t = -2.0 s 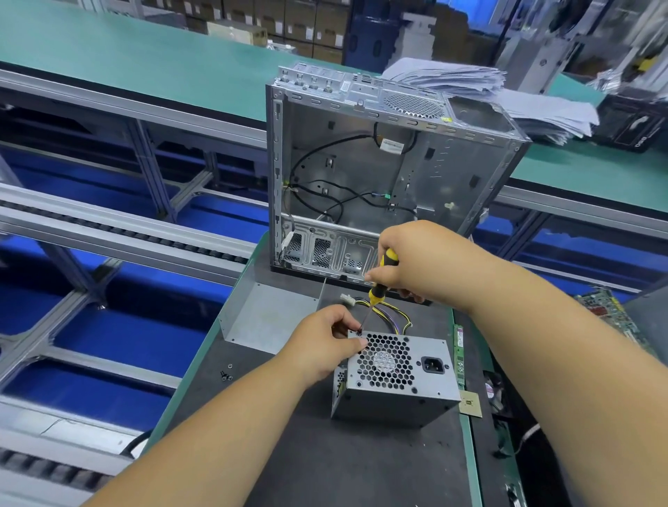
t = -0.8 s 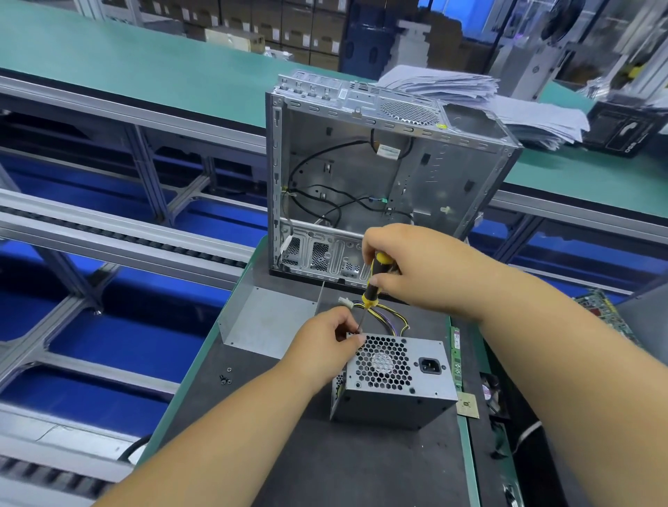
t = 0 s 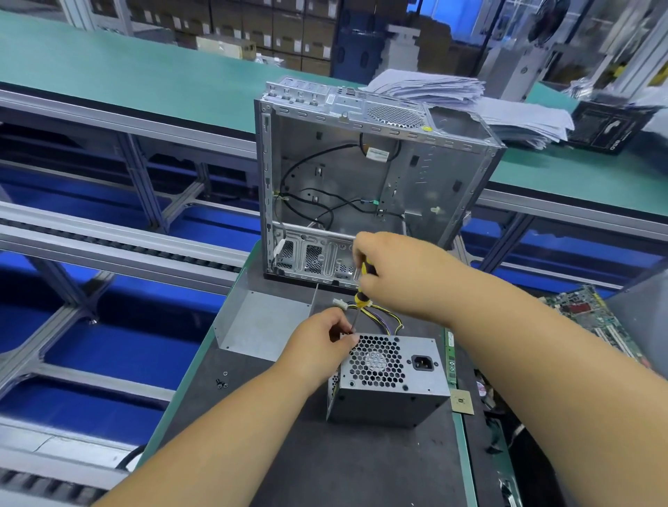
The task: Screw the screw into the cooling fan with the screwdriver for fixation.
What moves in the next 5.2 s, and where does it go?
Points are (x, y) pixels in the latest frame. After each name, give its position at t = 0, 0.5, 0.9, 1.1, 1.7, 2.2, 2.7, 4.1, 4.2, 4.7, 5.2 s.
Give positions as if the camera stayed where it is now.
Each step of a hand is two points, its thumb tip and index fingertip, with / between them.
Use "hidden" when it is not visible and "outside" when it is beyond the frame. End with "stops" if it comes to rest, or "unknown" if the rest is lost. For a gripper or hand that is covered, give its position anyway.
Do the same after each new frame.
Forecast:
right hand: (360, 267)/(365, 266) (356, 266)/(400, 274) (360, 268)/(362, 262) (365, 280)/(366, 273) (362, 258)/(388, 266) (363, 281)/(376, 277) (376, 251)/(405, 276) (363, 269)/(357, 258) (370, 278)/(352, 257) (360, 279)/(361, 258) (371, 283)/(357, 256)

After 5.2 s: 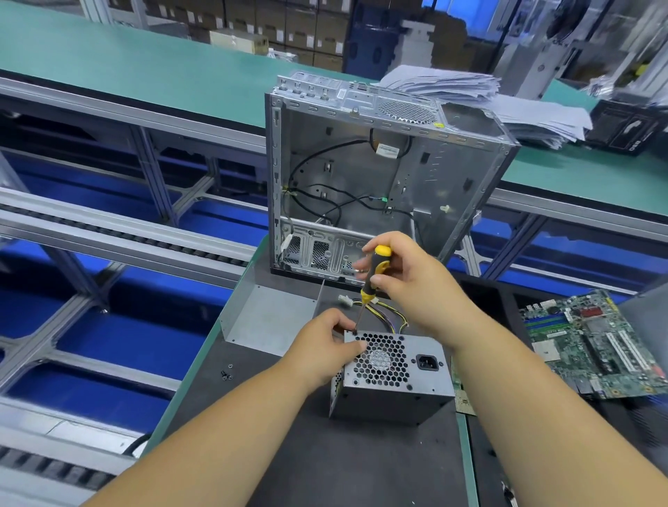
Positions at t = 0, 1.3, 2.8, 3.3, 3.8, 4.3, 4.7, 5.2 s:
yellow and black screwdriver: (369, 290) (377, 294) (371, 293) (377, 287) (396, 270) (327, 298) (300, 313) (306, 314)
left hand: (364, 341)/(354, 330) (364, 341)/(356, 330) (364, 340)/(355, 329) (358, 334)/(355, 330) (352, 328)/(355, 327) (220, 365)/(227, 362) (213, 375)/(224, 367) (220, 370)/(222, 371)
right hand: (378, 280)/(364, 253) (386, 283)/(368, 254) (380, 283)/(370, 258) (382, 269)/(378, 249) (419, 259)/(422, 245) (354, 281)/(356, 273) (324, 294)/(325, 287) (330, 296)/(332, 287)

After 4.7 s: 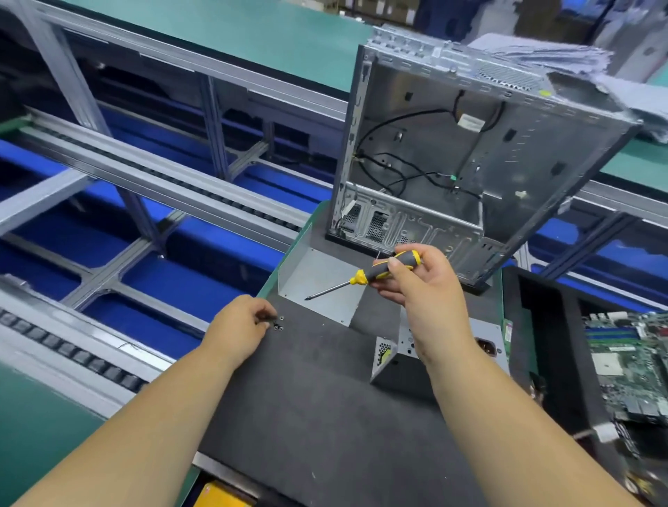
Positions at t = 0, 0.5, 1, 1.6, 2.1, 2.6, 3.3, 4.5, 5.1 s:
yellow and black screwdriver: (365, 275) (372, 276) (422, 268) (482, 287) (487, 295) (487, 304) (456, 311) stops
small black screw: hidden (273, 320) (336, 284) (397, 299) (407, 306) (435, 343) (424, 355) (432, 363) (436, 365)
left hand: (266, 323)/(277, 318) (273, 320)/(276, 321) (328, 284)/(335, 279) (389, 302)/(399, 297) (397, 311)/(407, 306) (397, 331)/(419, 315) (416, 356)/(416, 350) (475, 332)/(468, 305) (459, 323)/(467, 309)
right hand: (392, 260)/(394, 252) (399, 262)/(401, 254) (457, 257)/(461, 245) (513, 276)/(525, 263) (517, 287)/(523, 270) (508, 283)/(515, 261) (475, 298)/(443, 280) (465, 291)/(472, 285) (471, 302)/(460, 286)

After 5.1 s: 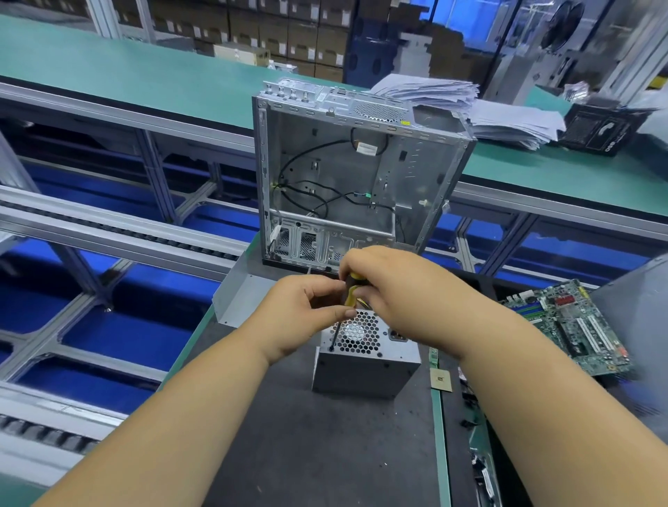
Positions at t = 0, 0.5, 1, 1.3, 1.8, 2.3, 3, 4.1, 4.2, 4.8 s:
yellow and black screwdriver: (350, 300) (354, 305) (350, 305) (346, 300) (347, 306) (344, 310) (340, 310) (344, 318) (345, 311) (339, 311)
left hand: (355, 313)/(359, 300) (361, 321)/(355, 307) (369, 330)/(358, 305) (359, 315)/(350, 307) (337, 368)/(342, 324) (333, 349)/(339, 326) stops
right hand: (353, 291)/(343, 281) (335, 271)/(383, 289) (344, 281)/(366, 274) (327, 265)/(373, 276) (359, 292)/(333, 273) (334, 290)/(356, 286) (337, 303)/(339, 279) (330, 297)/(365, 291) (332, 292)/(353, 281) (338, 301)/(340, 279)

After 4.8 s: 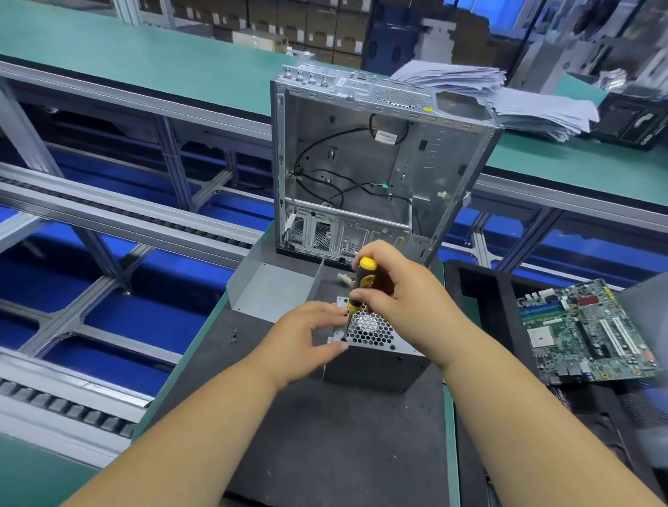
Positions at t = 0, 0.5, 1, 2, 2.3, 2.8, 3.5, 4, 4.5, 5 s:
yellow and black screwdriver: (355, 301) (355, 302) (359, 300) (454, 317) (459, 387) (451, 408) (451, 422) stops
open power supply unit with fan and cables: (374, 348) (374, 348) (374, 348) (371, 338) (394, 346) (421, 363) (427, 411) (423, 379) (402, 393) (394, 380)
small black screw: (343, 340) (343, 340) (344, 339) (346, 341) (344, 353) (339, 373) (333, 404) hidden hidden hidden
left hand: (344, 343)/(348, 318) (344, 342)/(348, 317) (345, 342)/(349, 318) (339, 323)/(354, 312) (366, 326)/(363, 294) (393, 351)/(378, 293) (375, 368)/(382, 352) (377, 370)/(383, 358) (359, 403)/(365, 390) (379, 357)/(384, 359)
right hand: (353, 292)/(356, 269) (346, 287)/(366, 277) (359, 290)/(361, 277) (463, 343)/(459, 340) (455, 408)/(465, 399) (454, 430)/(462, 417) (425, 371)/(424, 357) (418, 371)/(426, 366) (413, 410)/(417, 404) (424, 398)/(421, 386)

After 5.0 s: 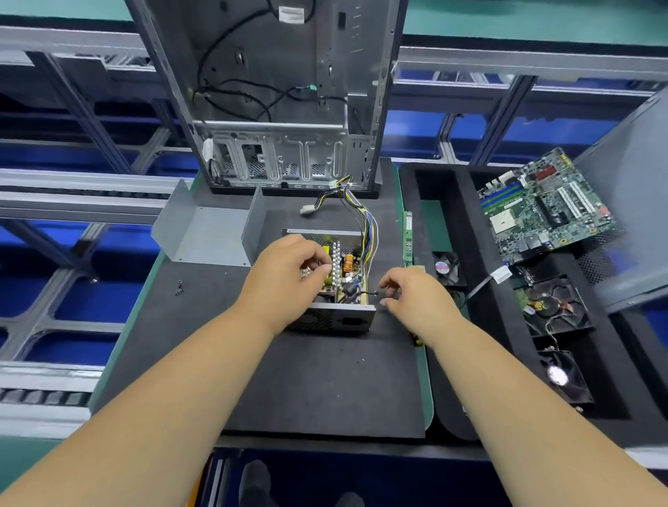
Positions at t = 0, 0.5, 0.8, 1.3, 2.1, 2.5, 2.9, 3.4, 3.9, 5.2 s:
open power supply unit with fan and cables: (330, 283) (335, 282) (334, 282) (333, 282) (333, 282) (326, 282) (326, 284) (332, 296) (342, 302) (357, 295)
left hand: (323, 268)/(328, 269) (336, 262)/(339, 260) (335, 262)/(338, 261) (334, 261)/(337, 261) (330, 259)/(335, 255) (296, 245)/(297, 223) (291, 249)/(295, 235) (281, 253)/(290, 255) (289, 270)/(300, 264) (275, 185)/(275, 186)
right hand: (385, 301)/(380, 291) (373, 304)/(372, 302) (363, 308)/(365, 307) (360, 309)/(362, 309) (367, 306)/(359, 308) (387, 240)/(385, 240) (351, 228)/(369, 233) (357, 231)/(369, 224) (334, 228)/(346, 235) (405, 252)/(419, 244)

